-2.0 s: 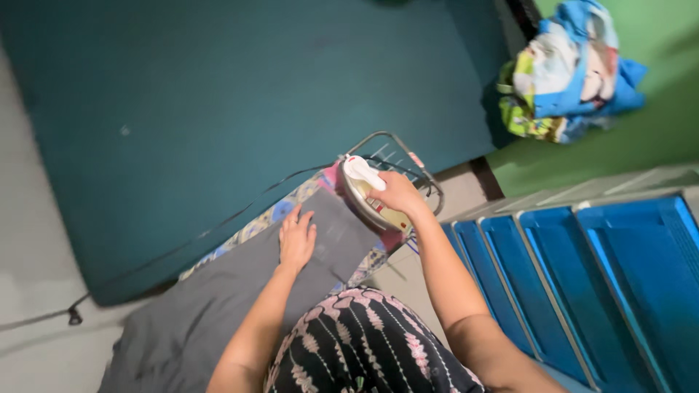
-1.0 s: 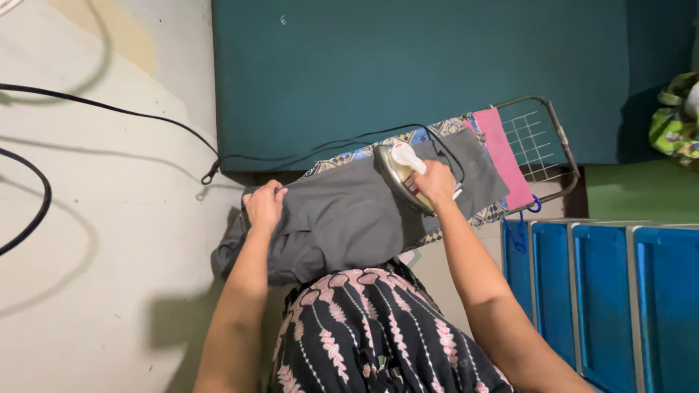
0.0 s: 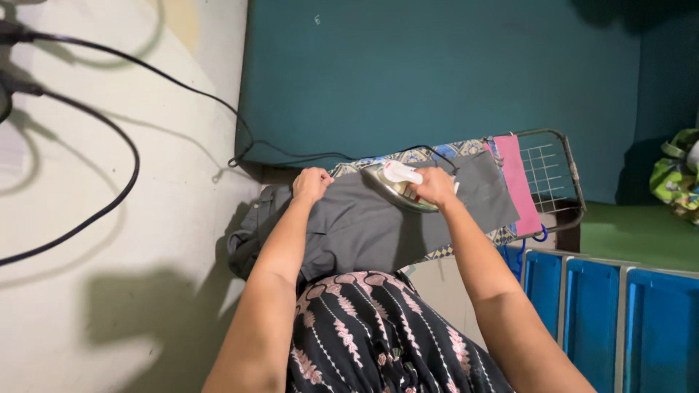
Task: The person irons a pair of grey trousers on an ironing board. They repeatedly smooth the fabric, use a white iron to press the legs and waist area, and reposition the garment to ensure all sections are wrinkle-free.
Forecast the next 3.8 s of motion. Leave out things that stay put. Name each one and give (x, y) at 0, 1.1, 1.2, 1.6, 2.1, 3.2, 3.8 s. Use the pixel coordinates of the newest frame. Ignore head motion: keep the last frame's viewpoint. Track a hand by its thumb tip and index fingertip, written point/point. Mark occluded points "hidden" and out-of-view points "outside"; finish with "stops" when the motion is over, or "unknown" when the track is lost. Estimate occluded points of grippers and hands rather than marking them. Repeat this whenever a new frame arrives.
white clothes iron: (402, 186) (361, 185) (353, 184) (335, 182) (381, 193) (345, 193) (388, 181)
grey trousers: (360, 224) (362, 222) (362, 222) (358, 210) stops
left hand: (332, 178)/(328, 178) (296, 176)/(294, 180) (292, 176)/(292, 176) (283, 188)/(270, 177) (291, 202)/(283, 184) stops
right hand: (412, 186)/(410, 178) (370, 186)/(367, 175) (360, 187)/(358, 176) (344, 184)/(343, 178) (385, 195)/(385, 187) (346, 197)/(348, 188) (393, 183)/(396, 175)

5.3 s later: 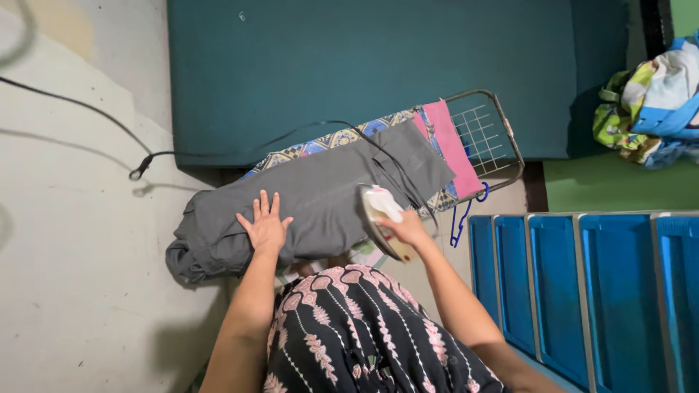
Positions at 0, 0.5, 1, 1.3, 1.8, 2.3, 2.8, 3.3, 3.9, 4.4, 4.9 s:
white clothes iron: (386, 221) (372, 181) (387, 202) (389, 180) (375, 179) (349, 165) (329, 170) (386, 164) (372, 169) (326, 180) (286, 193)
grey trousers: (311, 202) (311, 202) (311, 202) (311, 202) (311, 202) (311, 202) (311, 202) (314, 204) (309, 206) (302, 219) (319, 223)
left hand: (290, 220)/(275, 193) (286, 223)/(269, 194) (286, 222)/(269, 193) (287, 222)/(269, 194) (287, 222)/(268, 193) (279, 219)/(258, 194) (236, 197)/(226, 184) (273, 168)/(273, 169) (262, 181)/(260, 184) (248, 187)/(243, 191) (228, 187)/(230, 184)
right hand: (378, 221)/(387, 221) (365, 175)/(374, 185) (379, 200)/(387, 209) (381, 172)/(389, 183) (366, 175)/(371, 182) (354, 167)/(355, 164) (335, 172)/(337, 166) (390, 163)/(394, 161) (377, 171)/(375, 169) (331, 184)/(329, 177) (293, 198)/(295, 190)

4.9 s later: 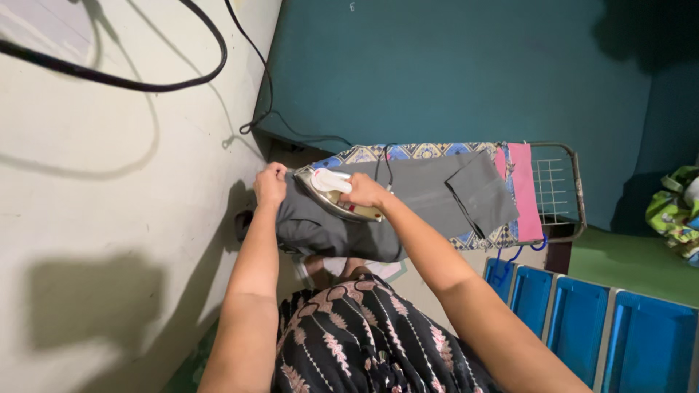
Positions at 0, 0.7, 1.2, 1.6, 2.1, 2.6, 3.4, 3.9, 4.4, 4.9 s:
white clothes iron: (336, 192) (377, 192) (359, 197) (358, 195) (437, 198) (380, 229) (377, 212) (411, 217) (368, 193) (412, 228)
grey trousers: (374, 229) (381, 229) (381, 229) (381, 229) (381, 229) (381, 229) (346, 210) (361, 197) (384, 190) (384, 190)
left hand: (281, 171)/(283, 169) (318, 208)/(304, 184) (312, 211)/(297, 174) (323, 208)/(316, 182) (336, 224)/(328, 194) (325, 211)/(324, 187) (278, 178)/(267, 175) (266, 112)/(257, 107) (314, 192)/(314, 176) (345, 217)/(339, 188)
right hand: (342, 198)/(345, 192) (379, 194)/(383, 189) (362, 201)/(366, 195) (360, 202)/(365, 194) (445, 201)/(445, 199) (385, 237)/(386, 230) (379, 215)/(383, 209) (415, 220)/(417, 217) (370, 196)/(377, 192) (415, 230)/(420, 231)

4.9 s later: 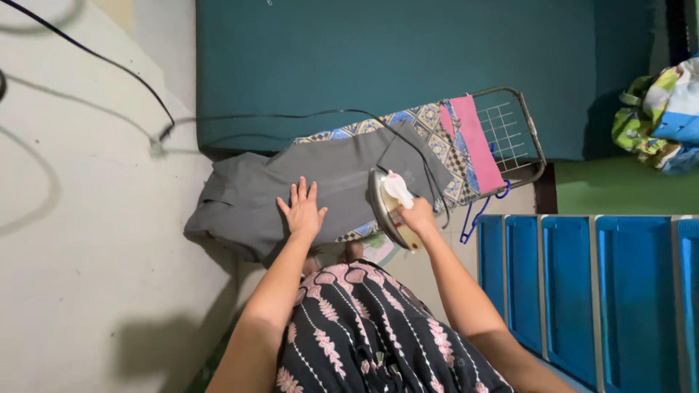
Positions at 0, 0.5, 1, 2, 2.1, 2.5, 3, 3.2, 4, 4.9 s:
white clothes iron: (394, 206) (377, 153) (414, 178) (401, 189) (407, 190) (405, 203) (419, 207) (398, 211) (342, 215) (299, 208)
grey trousers: (322, 180) (322, 180) (322, 180) (290, 224) (290, 225) (297, 226) (297, 217) (296, 217) (278, 227) (292, 204)
left hand: (325, 210)/(313, 183) (324, 209)/(313, 180) (324, 207)/(310, 178) (275, 237)/(290, 227) (272, 237)/(280, 230) (268, 240)/(271, 233) (264, 238)/(268, 235) (264, 236)/(267, 232) (256, 238)/(267, 233) (270, 237)/(276, 239)
right hand: (398, 208)/(403, 207) (379, 151)/(384, 152) (414, 176)/(418, 180) (410, 192)/(408, 190) (420, 194)/(416, 193) (425, 203)/(422, 201) (441, 212)/(438, 207) (417, 215)/(414, 212) (350, 218)/(348, 210) (290, 205)/(310, 208)

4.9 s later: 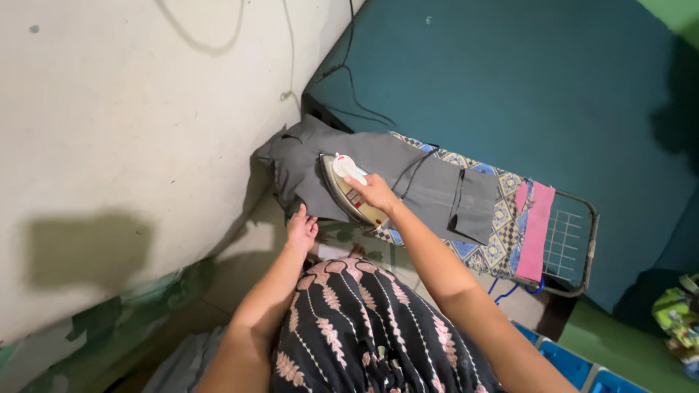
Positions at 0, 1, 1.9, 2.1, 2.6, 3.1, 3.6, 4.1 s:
white clothes iron: (352, 188) (464, 219) (483, 224) (502, 237) (499, 239) (514, 246) (494, 214) (517, 237)
grey trousers: (377, 169) (405, 184) stops
left hand: (304, 200)/(305, 206) (365, 218)/(371, 204) (363, 224)/(368, 202) (366, 224)/(371, 202) (366, 225)/(374, 201) (377, 226)/(386, 204) (381, 225)/(388, 204) (400, 223)/(411, 197)
right hand: (348, 180)/(358, 195) (436, 223)/(442, 233) (443, 223)/(444, 236) (463, 233)/(460, 251) (454, 241)/(450, 251) (471, 240)/(466, 254) (439, 205)/(440, 217) (461, 229)/(454, 243)

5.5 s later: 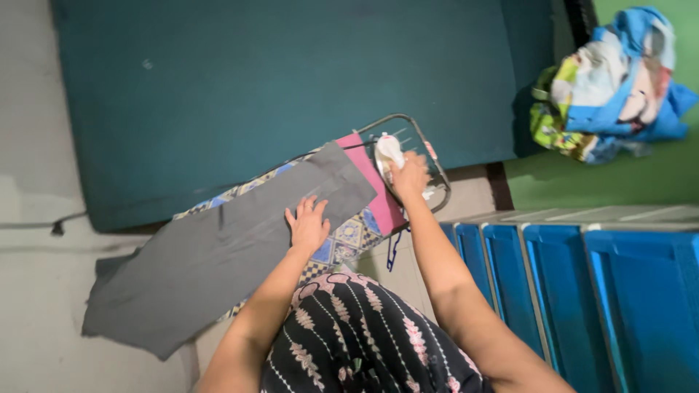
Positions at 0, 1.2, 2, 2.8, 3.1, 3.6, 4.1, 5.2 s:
white clothes iron: (395, 166) (268, 292) (268, 292) (268, 292) (268, 292) (268, 292) (293, 216) (92, 376)
grey trousers: (229, 251) (220, 241) (219, 219) (222, 219) (225, 220) (233, 224) (219, 230) (219, 230)
left hand: (326, 223)/(324, 201) (201, 288)/(198, 281) (166, 296)/(172, 278) (183, 296)/(182, 281) (178, 285)/(177, 267) (215, 296)/(222, 287) (230, 249)/(211, 240) (179, 257)/(160, 251)
right hand: (390, 165)/(405, 156) (291, 209)/(302, 190) (275, 149)/(268, 128) (348, 132)/(347, 119) (340, 155)/(338, 143) (349, 158)/(346, 144) (383, 146)/(390, 117) (299, 214)/(305, 203)

